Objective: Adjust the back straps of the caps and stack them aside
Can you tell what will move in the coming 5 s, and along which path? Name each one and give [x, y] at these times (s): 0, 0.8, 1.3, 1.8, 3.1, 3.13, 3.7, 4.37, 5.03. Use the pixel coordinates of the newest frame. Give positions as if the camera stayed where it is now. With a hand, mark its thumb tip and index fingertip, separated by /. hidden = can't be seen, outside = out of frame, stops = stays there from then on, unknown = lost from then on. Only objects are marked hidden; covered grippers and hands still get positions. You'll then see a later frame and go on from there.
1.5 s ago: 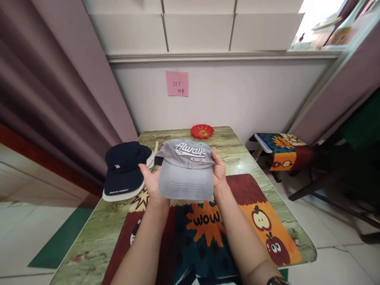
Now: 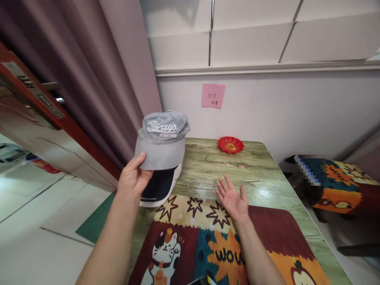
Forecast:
gray baseball cap with Always lettering: [162, 139] [154, 176] [157, 169] [157, 169] [155, 175] stops
left hand: [147, 154]/[145, 145] [140, 192]/[136, 186] [169, 188]/[143, 175] [166, 189]/[143, 174] [205, 193]/[205, 184] [206, 191]/[206, 184] [203, 214]/[200, 197] [200, 210]/[199, 195] [202, 138]/[216, 165]
right hand: [242, 183]/[226, 175] [242, 183]/[229, 176] [242, 183]/[229, 177] [240, 183]/[229, 177] [224, 189]/[222, 192] [224, 188]/[222, 190] [229, 202]/[227, 198] [230, 209]/[231, 196] [241, 143]/[227, 167]

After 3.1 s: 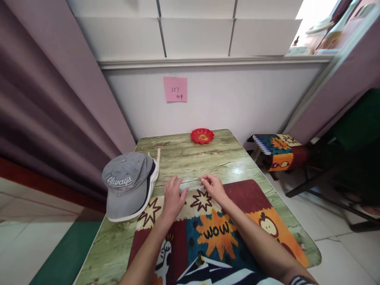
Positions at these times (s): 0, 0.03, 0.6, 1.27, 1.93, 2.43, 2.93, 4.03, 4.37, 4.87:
left hand: [185, 188]/[183, 180] [185, 186]/[184, 180] [187, 208]/[182, 193] [184, 205]/[180, 192] [168, 136]/[188, 159] [170, 127]/[189, 152] [170, 129]/[188, 152] [128, 157]/[107, 153] [131, 163]/[119, 163] [136, 151]/[134, 150]
right hand: [202, 179]/[200, 182] [201, 178]/[200, 181] [208, 189]/[206, 186] [210, 195]/[209, 183] [206, 134]/[199, 158] unknown

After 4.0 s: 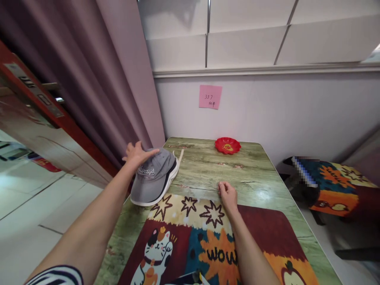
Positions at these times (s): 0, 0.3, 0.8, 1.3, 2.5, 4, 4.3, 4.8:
gray baseball cap with Always lettering: [151, 175] [153, 173] [155, 172] [218, 174] [216, 189] [216, 176] [216, 179] [216, 183]
left hand: [157, 149]/[143, 143] [158, 155]/[150, 153] [164, 146]/[162, 145] [208, 151]/[208, 151] [209, 196]/[209, 192] [216, 173]/[213, 173] [217, 176]/[218, 174] [214, 178]/[214, 175]
right hand: [220, 182]/[219, 187] [221, 182]/[219, 187] [221, 179]/[218, 183] [224, 177]/[225, 179] [219, 215]/[217, 208] [217, 174]/[217, 175] [218, 173]/[221, 177] [215, 174]/[216, 180]

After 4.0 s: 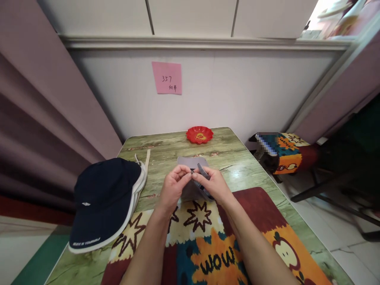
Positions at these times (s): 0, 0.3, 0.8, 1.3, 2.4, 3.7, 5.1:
gray baseball cap with Always lettering: [194, 177] [194, 180] [195, 185] [194, 182] [195, 181] [192, 182] [196, 185]
left hand: [193, 173]/[189, 174] [195, 177]/[196, 173] [192, 180]/[192, 176] [189, 180]/[186, 174] [194, 184]/[192, 175] [185, 179]/[183, 184] [192, 183]/[187, 185]
right hand: [194, 174]/[194, 175] [196, 172]/[200, 176] [192, 175]/[195, 181] [200, 171]/[200, 176] [197, 177]/[196, 180] [188, 185]/[187, 178] [196, 176]/[197, 180]

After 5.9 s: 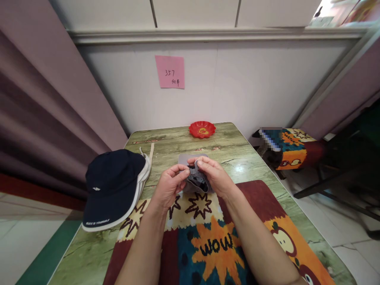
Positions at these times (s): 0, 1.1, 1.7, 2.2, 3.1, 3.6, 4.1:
left hand: [192, 171]/[187, 172] [196, 173]/[191, 174] [195, 173]/[191, 177] [193, 173]/[191, 179] [187, 168]/[185, 174] [181, 168]/[177, 174] [187, 169]/[186, 173]
right hand: [197, 163]/[197, 169] [195, 175]/[199, 177] [195, 173]/[198, 173] [192, 175]/[197, 174] [188, 174]/[189, 166] [191, 170]/[191, 164] [191, 177]/[188, 168]

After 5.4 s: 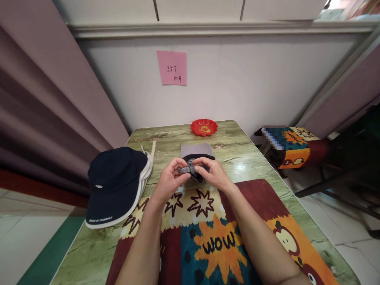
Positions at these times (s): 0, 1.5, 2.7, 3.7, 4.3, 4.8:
left hand: [192, 175]/[186, 168] [192, 172]/[189, 168] [189, 169]/[191, 163] [187, 168]/[184, 156] [187, 171]/[186, 174] [167, 170]/[170, 160]
right hand: [196, 167]/[193, 163] [196, 169]/[194, 169] [189, 173]/[191, 164] [188, 173]/[189, 168] [196, 171]/[196, 176] [223, 165]/[214, 157]

